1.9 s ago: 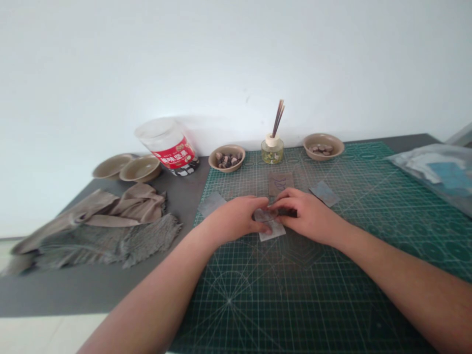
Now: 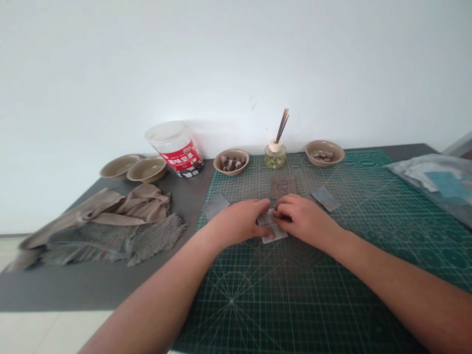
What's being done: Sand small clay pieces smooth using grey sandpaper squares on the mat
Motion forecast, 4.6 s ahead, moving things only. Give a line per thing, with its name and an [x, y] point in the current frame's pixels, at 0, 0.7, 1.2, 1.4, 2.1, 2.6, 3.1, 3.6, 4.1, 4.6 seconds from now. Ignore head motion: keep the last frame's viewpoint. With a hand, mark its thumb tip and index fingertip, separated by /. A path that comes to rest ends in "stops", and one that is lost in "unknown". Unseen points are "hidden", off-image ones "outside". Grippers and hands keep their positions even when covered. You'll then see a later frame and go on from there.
small brown clay piece: [276, 215] [280, 218] [275, 225] [270, 223] [273, 225] [273, 224] [278, 213] [279, 214] [274, 217] [272, 211]

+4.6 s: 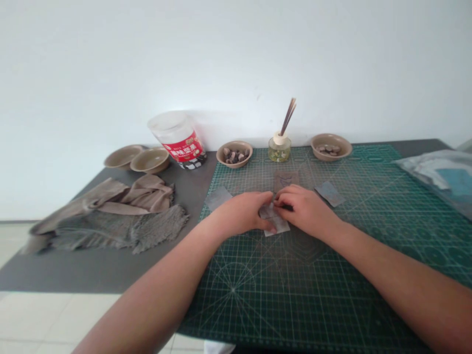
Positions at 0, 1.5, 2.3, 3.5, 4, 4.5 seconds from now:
grey sandpaper square: [275, 220] [291, 225] [282, 196] [286, 186] [286, 185] [299, 178]
small brown clay piece: [274, 205] [238, 161] [236, 160] hidden hidden hidden
left hand: [275, 233]/[269, 213] [243, 163]/[240, 167] [240, 161]/[237, 162] [290, 216]/[287, 218] [304, 259]/[299, 254] [277, 188]/[275, 176]
right hand: [279, 212]/[280, 214] [279, 219]/[280, 210] [285, 210]/[294, 210] [289, 197]/[291, 192] [288, 191]/[288, 189] [298, 181]/[297, 175]

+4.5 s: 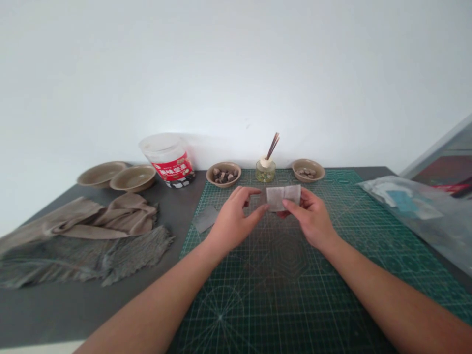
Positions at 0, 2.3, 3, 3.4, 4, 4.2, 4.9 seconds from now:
grey sandpaper square: [283, 198] [247, 204] stops
grey sandpaper square: [206, 218] [205, 221] [278, 202] [286, 205] [282, 216] [282, 217] [279, 224]
small brown clay piece: hidden hidden [254, 214] [269, 211] [268, 220] [267, 218] [266, 224]
left hand: [265, 207]/[262, 196] [193, 197]/[195, 192] [258, 219]/[252, 216] [273, 217]/[270, 214] [274, 228]/[269, 217] stops
right hand: [282, 201]/[282, 195] [198, 241]/[203, 221] [272, 208]/[273, 207] [279, 212]/[279, 210] [275, 222]/[270, 220] [274, 223]/[268, 222] [274, 226]/[264, 221]

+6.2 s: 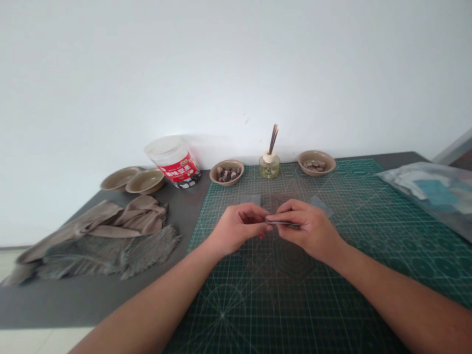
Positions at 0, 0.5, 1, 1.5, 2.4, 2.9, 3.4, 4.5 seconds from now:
grey sandpaper square: [283, 223] [284, 227] [283, 229] [282, 224] [279, 217] [275, 220] [269, 220] [278, 215]
small brown clay piece: [269, 226] [269, 229] [268, 226] [270, 223] [267, 214] [264, 213] stops
left hand: [274, 231]/[271, 221] [275, 233]/[272, 223] [273, 233]/[272, 222] [274, 232]/[270, 222] [270, 222]/[263, 223] [268, 220]/[261, 223] stops
right hand: [277, 227]/[265, 221] [276, 231]/[264, 226] [275, 233]/[264, 228] [277, 228]/[265, 222] [276, 219]/[266, 211] [276, 222]/[264, 212] [276, 223]/[263, 215] [277, 218]/[264, 209]

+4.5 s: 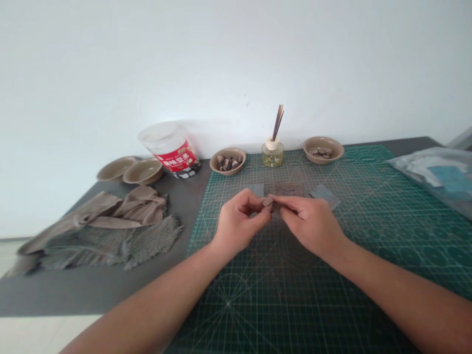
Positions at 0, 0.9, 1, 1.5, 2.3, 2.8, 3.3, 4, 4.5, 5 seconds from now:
grey sandpaper square: [284, 205] hidden hidden hidden [280, 210] [282, 205] [283, 208] hidden hidden [290, 196]
right hand: [283, 208]/[269, 198] [281, 214]/[263, 202] [281, 212]/[264, 200] [284, 216]/[268, 202] [285, 216]/[268, 202] [287, 209]/[271, 194] [285, 212]/[269, 196] [290, 209]/[270, 192] [283, 213]/[264, 198] [288, 203]/[280, 193]

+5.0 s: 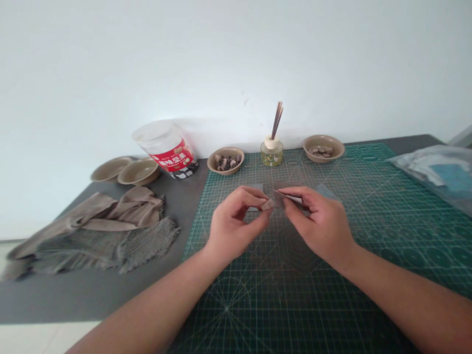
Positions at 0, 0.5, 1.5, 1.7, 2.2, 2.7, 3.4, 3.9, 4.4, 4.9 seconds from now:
grey sandpaper square: [290, 198] [293, 197] [272, 239] stops
small brown clay piece: [268, 205] [271, 204] [278, 205] [279, 209] [276, 235] [275, 239] [276, 230] [278, 219] [278, 220] [277, 227]
left hand: [271, 214]/[268, 209] [277, 215]/[267, 206] [273, 217]/[274, 213] [269, 228]/[275, 226] [271, 241]/[271, 230] [268, 251]/[266, 232] [270, 248]/[272, 229] [270, 248]/[276, 224] [269, 249]/[276, 223] [271, 249]/[271, 229]
right hand: [288, 205]/[279, 194] [291, 203]/[284, 192] [279, 210]/[278, 204] [283, 218]/[276, 208] [281, 240]/[277, 237] [275, 248]/[277, 251] [275, 241]/[276, 227] [281, 223]/[273, 214] [283, 224]/[272, 214] [280, 233]/[267, 224]

